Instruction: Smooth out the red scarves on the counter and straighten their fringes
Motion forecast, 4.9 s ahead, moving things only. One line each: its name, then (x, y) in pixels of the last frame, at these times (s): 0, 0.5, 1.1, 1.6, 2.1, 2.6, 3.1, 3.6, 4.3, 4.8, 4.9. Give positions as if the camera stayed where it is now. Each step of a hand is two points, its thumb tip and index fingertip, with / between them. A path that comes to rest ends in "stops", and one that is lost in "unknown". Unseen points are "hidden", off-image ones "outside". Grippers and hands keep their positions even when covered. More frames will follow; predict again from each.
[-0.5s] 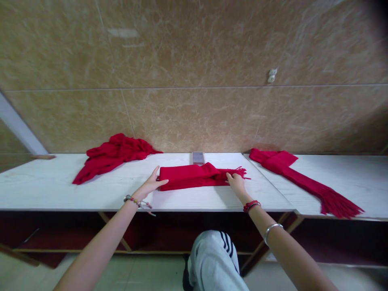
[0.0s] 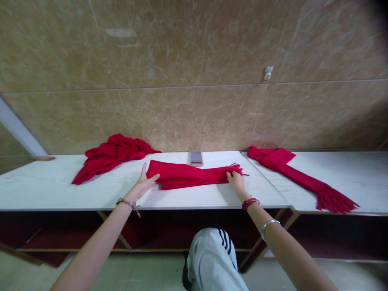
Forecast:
red fringed scarf: (191, 175) (182, 175) (173, 177) (168, 178) (171, 175) (173, 173) (171, 174) stops
left hand: (157, 173)/(146, 161) (133, 168)/(121, 153) (121, 179)/(115, 166) (182, 176)/(186, 169) (197, 174)/(202, 170) (196, 172)/(200, 171) (195, 176)/(195, 177) (194, 175)/(195, 177) (190, 169)/(200, 166) (194, 174)/(204, 172) (194, 175)/(206, 173)
right hand: (227, 172)/(227, 178) (230, 172)/(227, 176) (217, 175)/(214, 167) (207, 174)/(205, 175) unknown

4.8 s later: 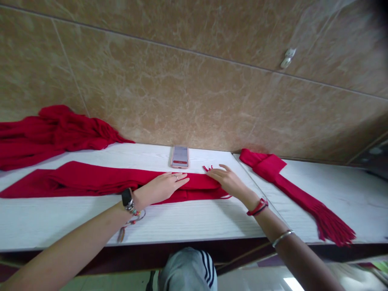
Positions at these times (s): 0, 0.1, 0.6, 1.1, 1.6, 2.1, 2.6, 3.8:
red fringed scarf: (135, 182) (136, 182) (141, 183) (140, 184) (140, 183) (145, 185) (141, 175) (136, 177)
left hand: (174, 184)/(190, 182) (174, 185)/(191, 182) (183, 191)/(199, 192) (182, 193)/(194, 194) (192, 198)/(194, 196) (213, 195)/(211, 181) (201, 189)/(199, 176) (200, 187)/(201, 177)
right hand: (218, 178)/(205, 175) (221, 178)/(209, 174) (228, 186)/(216, 180) (224, 187)/(213, 181) (240, 181)/(230, 177) (230, 184)/(225, 186) (212, 178)/(207, 177) (232, 170)/(227, 171)

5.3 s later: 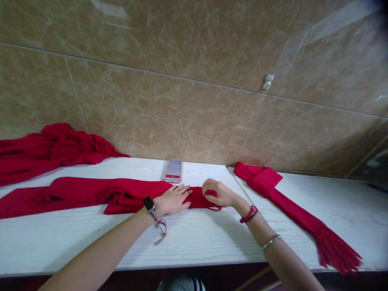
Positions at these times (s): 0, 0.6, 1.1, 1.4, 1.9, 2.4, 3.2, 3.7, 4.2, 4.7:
right hand: (209, 196)/(207, 199) (211, 195)/(210, 199) (222, 188)/(221, 193) (212, 197)/(208, 200) (207, 193)/(200, 195) (211, 189)/(204, 191) (215, 188)/(211, 191) (214, 189)/(210, 193) (211, 194)/(206, 199) (208, 194)/(200, 197)

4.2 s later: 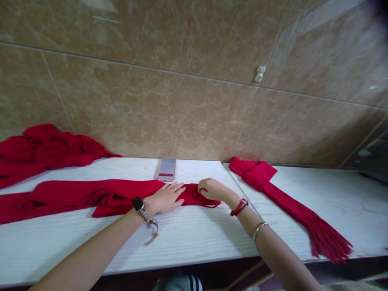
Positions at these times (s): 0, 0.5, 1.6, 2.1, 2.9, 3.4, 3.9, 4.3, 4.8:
left hand: (184, 201)/(186, 189) (184, 201)/(185, 189) (183, 201)/(185, 190) (184, 198)/(185, 189) (152, 173)/(148, 166) (150, 177)/(147, 173) (148, 174)/(144, 168) (149, 176)/(147, 173) (149, 173)/(147, 167)
right hand: (204, 192)/(199, 197) (201, 192)/(193, 195) (211, 187)/(204, 189) (219, 185)/(213, 188) (174, 178)/(168, 173) (174, 165)/(171, 161) (174, 164)/(169, 161) (175, 167)/(173, 159) (178, 168)/(177, 162)

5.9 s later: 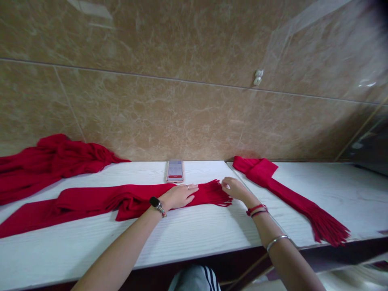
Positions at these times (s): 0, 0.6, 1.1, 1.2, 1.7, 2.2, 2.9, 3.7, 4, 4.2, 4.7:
red fringed scarf: (130, 200) (132, 200) (133, 199) (132, 199) (132, 199) (132, 199) (133, 200) (131, 200) (143, 200) (161, 197) (168, 197)
left hand: (194, 197)/(201, 190) (196, 198)/(202, 190) (196, 198)/(202, 189) (196, 198)/(202, 188) (199, 200)/(205, 192) (199, 204)/(202, 191) (197, 202)/(202, 194) (175, 193)/(179, 184) (141, 203)/(145, 186) (122, 203)/(122, 185) (123, 198)/(110, 178)
right hand: (222, 187)/(219, 189) (221, 186)/(216, 186) (222, 184)/(218, 185) (215, 185)/(211, 184) (216, 183)/(212, 180) (216, 189)/(212, 182) (215, 200)/(209, 202) (190, 202)/(188, 188) (206, 201)/(201, 189) (218, 200)/(213, 189) (219, 203)/(214, 190)

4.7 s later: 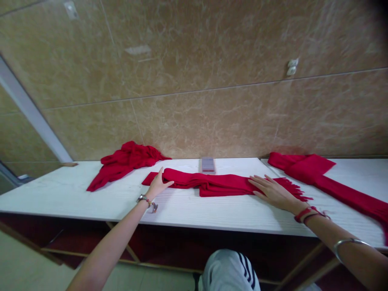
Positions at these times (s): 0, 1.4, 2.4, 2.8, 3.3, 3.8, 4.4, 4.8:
left hand: (171, 181)/(163, 167) (160, 178)/(153, 165) (128, 177)/(131, 174) (138, 184)/(136, 173) (131, 185)/(130, 176) (127, 184)/(125, 173) (200, 187)/(205, 185) (186, 186)/(190, 186)
right hand: (251, 192)/(245, 181) (232, 182)/(229, 176) (238, 187)/(235, 177) (186, 188)/(182, 178) (188, 185)/(185, 175) (215, 187)/(212, 178) (225, 187)/(223, 178) (231, 186)/(228, 175)

